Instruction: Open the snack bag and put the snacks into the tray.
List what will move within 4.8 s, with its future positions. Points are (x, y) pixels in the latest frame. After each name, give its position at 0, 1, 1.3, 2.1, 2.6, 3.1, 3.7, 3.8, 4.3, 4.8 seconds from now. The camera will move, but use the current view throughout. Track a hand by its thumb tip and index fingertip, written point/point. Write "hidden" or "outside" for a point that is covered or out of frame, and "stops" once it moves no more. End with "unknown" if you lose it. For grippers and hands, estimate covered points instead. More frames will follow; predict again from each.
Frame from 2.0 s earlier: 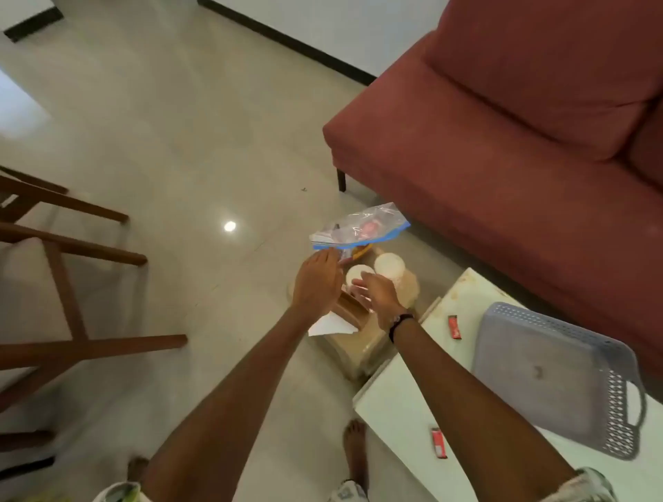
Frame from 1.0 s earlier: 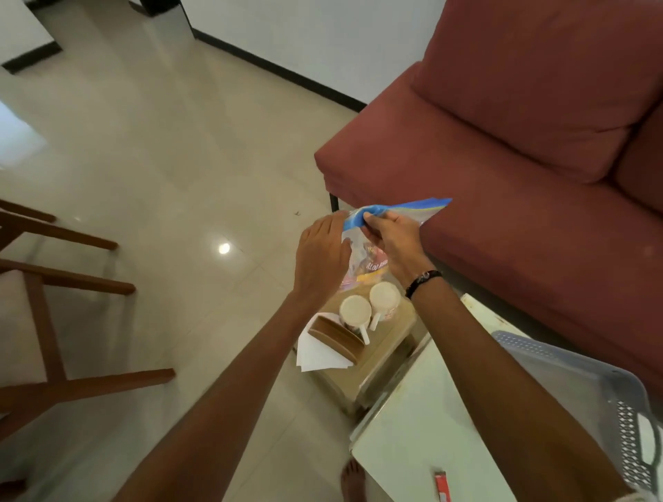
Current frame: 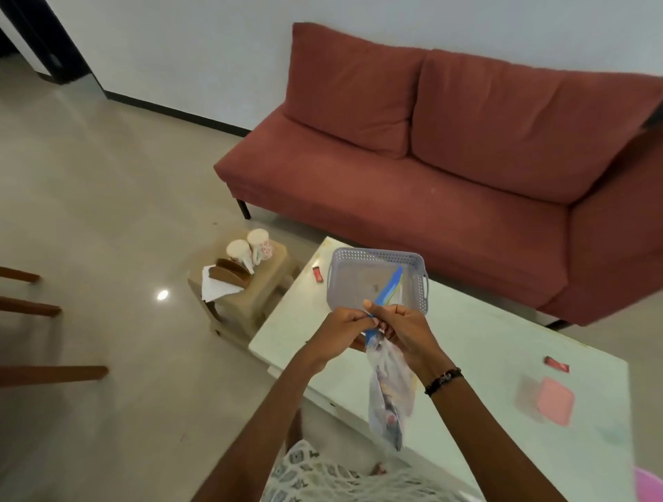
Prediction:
clear zip bag with blue seal: (387, 367) (354, 378) (345, 371) (353, 337) (361, 340) (352, 364) (360, 378) (365, 378) (366, 369) (382, 359)
red and yellow snack packet: hidden hidden hidden hidden hidden hidden hidden hidden (347, 355) (372, 344)
salted peanuts packet: (392, 422) (350, 423) (339, 424) (337, 398) (335, 403) (333, 408) (357, 391) (363, 392) (358, 383) (353, 375)
left hand: (376, 319)/(384, 327) (351, 342)/(353, 361) (351, 349)/(353, 366) (350, 314)/(353, 329) (356, 319)/(353, 340) (359, 323)/(347, 342) (360, 324)/(352, 329) (360, 325)/(351, 334) (345, 324)/(336, 331) (345, 306)/(341, 313)
right hand: (363, 305)/(379, 319) (358, 346)/(354, 366) (356, 352)/(349, 370) (366, 319)/(355, 334) (362, 321)/(367, 338) (382, 346)/(402, 359) (359, 337)/(364, 344) (367, 339)/(371, 346) (379, 317)/(384, 325) (416, 332)/(417, 329)

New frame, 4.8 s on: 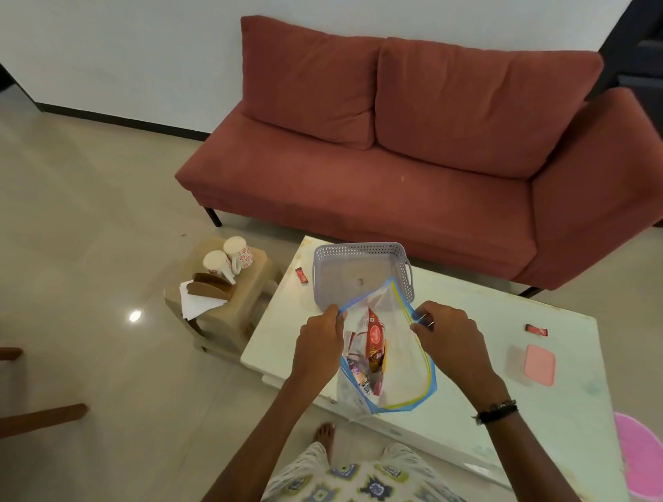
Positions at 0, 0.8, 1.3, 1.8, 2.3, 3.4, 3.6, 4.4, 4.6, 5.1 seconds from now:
clear zip bag with blue seal: (385, 354) (363, 376) (349, 348) (344, 267) (359, 244) (361, 262) (368, 287) (355, 371) (351, 374) (338, 375)
red and yellow snack packet: (374, 342) (349, 367) (345, 316) (383, 210) (401, 250) (397, 262) stops
salted peanuts packet: (359, 375) (328, 414) (325, 389) (322, 304) hidden (345, 270) (344, 291) (328, 335) (324, 346) (315, 374)
yellow and red snack packet with white back: (358, 344) (339, 346) (328, 348) (326, 275) (343, 248) (349, 257) (343, 275) hidden hidden hidden
left hand: (342, 307)/(338, 314) (326, 318)/(322, 316) (302, 303)/(304, 320) (303, 246)/(307, 260) (325, 225)/(328, 237) (336, 240)/(338, 251) (333, 262)/(334, 275) (316, 319)/(320, 335) (313, 318)/(317, 330) (299, 310)/(302, 318)
right hand: (415, 323)/(416, 319) (341, 339)/(338, 338) (360, 296)/(352, 296) (402, 198)/(401, 190) (409, 244)/(404, 243) (366, 247)/(361, 244) (351, 304)/(347, 298) (344, 368)/(335, 369) (322, 350)/(313, 350) (317, 342)/(318, 349)

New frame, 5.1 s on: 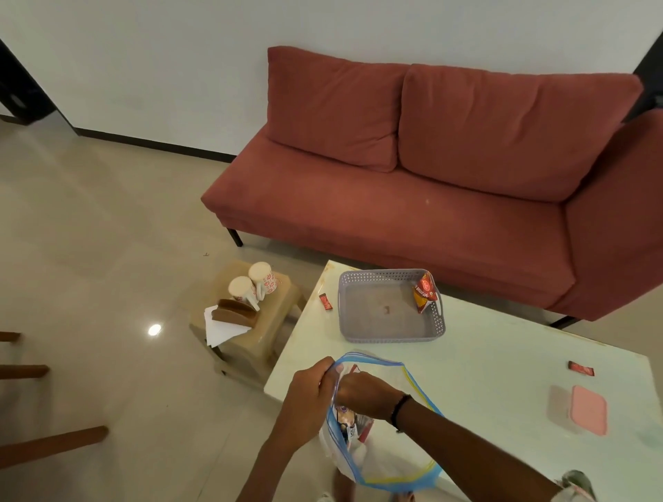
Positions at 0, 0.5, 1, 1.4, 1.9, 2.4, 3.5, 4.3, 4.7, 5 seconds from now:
clear zip bag with blue seal: (381, 435) (365, 379) (382, 291) (370, 300) (375, 294) (379, 298) (385, 301) (385, 305) (378, 317) (373, 323)
salted peanuts packet: (349, 422) (367, 344) (436, 248) (440, 275) (426, 317) (427, 316) (439, 306) (433, 315) stops
yellow and red snack packet with white back: hidden (338, 403) (371, 301) (353, 313) (361, 304) (365, 306) (368, 308) (367, 310) (363, 316) (359, 340)
left hand: (338, 359)/(340, 365) (326, 333)/(331, 355) (339, 278)/(339, 286) (336, 286)/(342, 299) (346, 292)/(353, 303) (356, 291)/(354, 306) (357, 295)/(358, 311) (355, 297)/(358, 313) (352, 307)/(355, 313) (342, 312)/(347, 319)
right hand: (351, 386)/(352, 393) (378, 317)/(380, 323) (463, 237)/(459, 240) (460, 269)/(456, 270) (425, 336)/(424, 334) (425, 309)/(441, 314) (431, 305)/(447, 309) (433, 314)/(455, 316) (372, 309)/(362, 308) (381, 338)/(379, 338)

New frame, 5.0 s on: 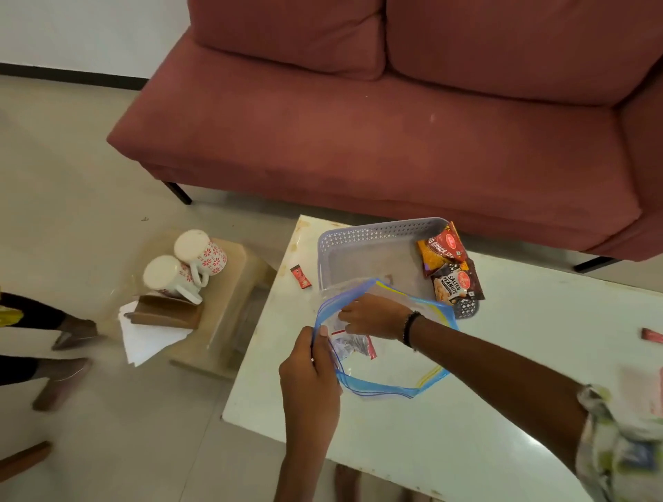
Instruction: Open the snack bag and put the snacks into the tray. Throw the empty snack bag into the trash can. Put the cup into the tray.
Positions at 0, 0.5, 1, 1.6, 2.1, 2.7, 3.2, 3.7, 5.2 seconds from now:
clear zip bag with blue seal: (383, 344) (376, 310) (340, 243) (370, 246) (382, 244) (426, 355) outside outside outside
yellow and red snack packet with white back: (353, 340) (346, 298) (474, 133) (431, 272) stops
left hand: (321, 327)/(333, 341) (310, 297)/(321, 312) (282, 252)/(297, 275) (311, 254)/(321, 277) (333, 258)/(346, 279) (368, 343)/(359, 310) (611, 460)/(633, 467) outside outside
right hand: (388, 335)/(386, 336) (344, 267)/(345, 267) (503, 108)/(508, 107) (447, 258)/(446, 252) (377, 331)/(393, 284) (463, 335)/(455, 301) outside outside outside

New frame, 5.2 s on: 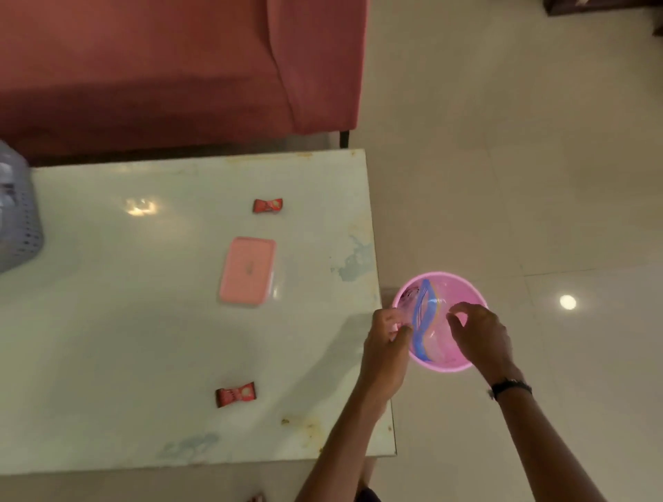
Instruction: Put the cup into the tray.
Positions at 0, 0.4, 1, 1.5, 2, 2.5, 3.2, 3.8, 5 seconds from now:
clear zip bag with blue seal: (430, 321) (353, 381) hidden hidden hidden hidden hidden hidden hidden
left hand: (408, 326)/(407, 314) (115, 361)/(116, 343) outside outside outside outside outside outside outside
right hand: (454, 314)/(452, 312) (206, 326)/(203, 320) outside outside outside outside outside outside outside

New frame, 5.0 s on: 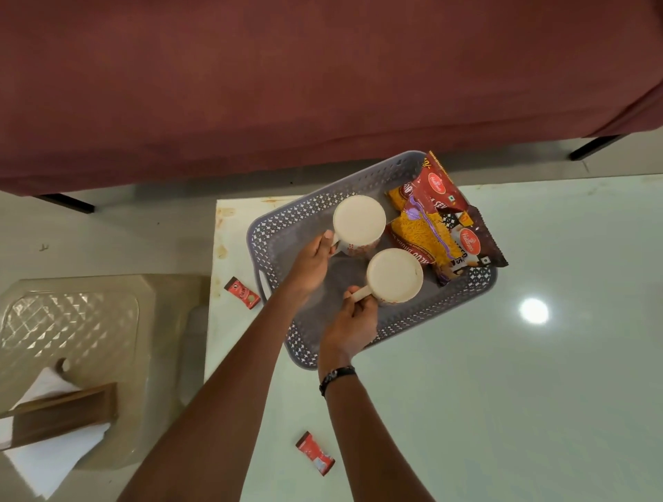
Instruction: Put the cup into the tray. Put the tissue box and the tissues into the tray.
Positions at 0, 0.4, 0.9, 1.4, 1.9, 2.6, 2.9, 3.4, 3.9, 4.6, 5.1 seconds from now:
brown wooden tissue holder: (60, 414) (60, 414) (60, 414) (60, 414) (50, 418) (239, 301) (306, 285) stops
stack of white tissues: (50, 445) (50, 445) (50, 445) (50, 445) (50, 445) (50, 445) (50, 445) (50, 445) (50, 445) (51, 426) (72, 414)
left hand: (331, 232)/(342, 241) (330, 228)/(341, 239) (273, 295)/(274, 282) (12, 486)/outside (26, 449)/(3, 442) (229, 351)/(193, 306) (302, 315)/(281, 279) (301, 308)/(284, 275) (136, 397)/(129, 376) (28, 457)/(6, 469) (36, 454)/(38, 426)
right hand: (354, 298)/(355, 288) (351, 294)/(352, 283) (324, 337)/(317, 319) (45, 420)/(38, 406) (43, 404)/(49, 406) (259, 336)/(259, 329) (328, 304)/(320, 299) (328, 303)/(321, 298) (172, 372)/(158, 360) (67, 430)/(72, 395) (51, 420)/(72, 396)

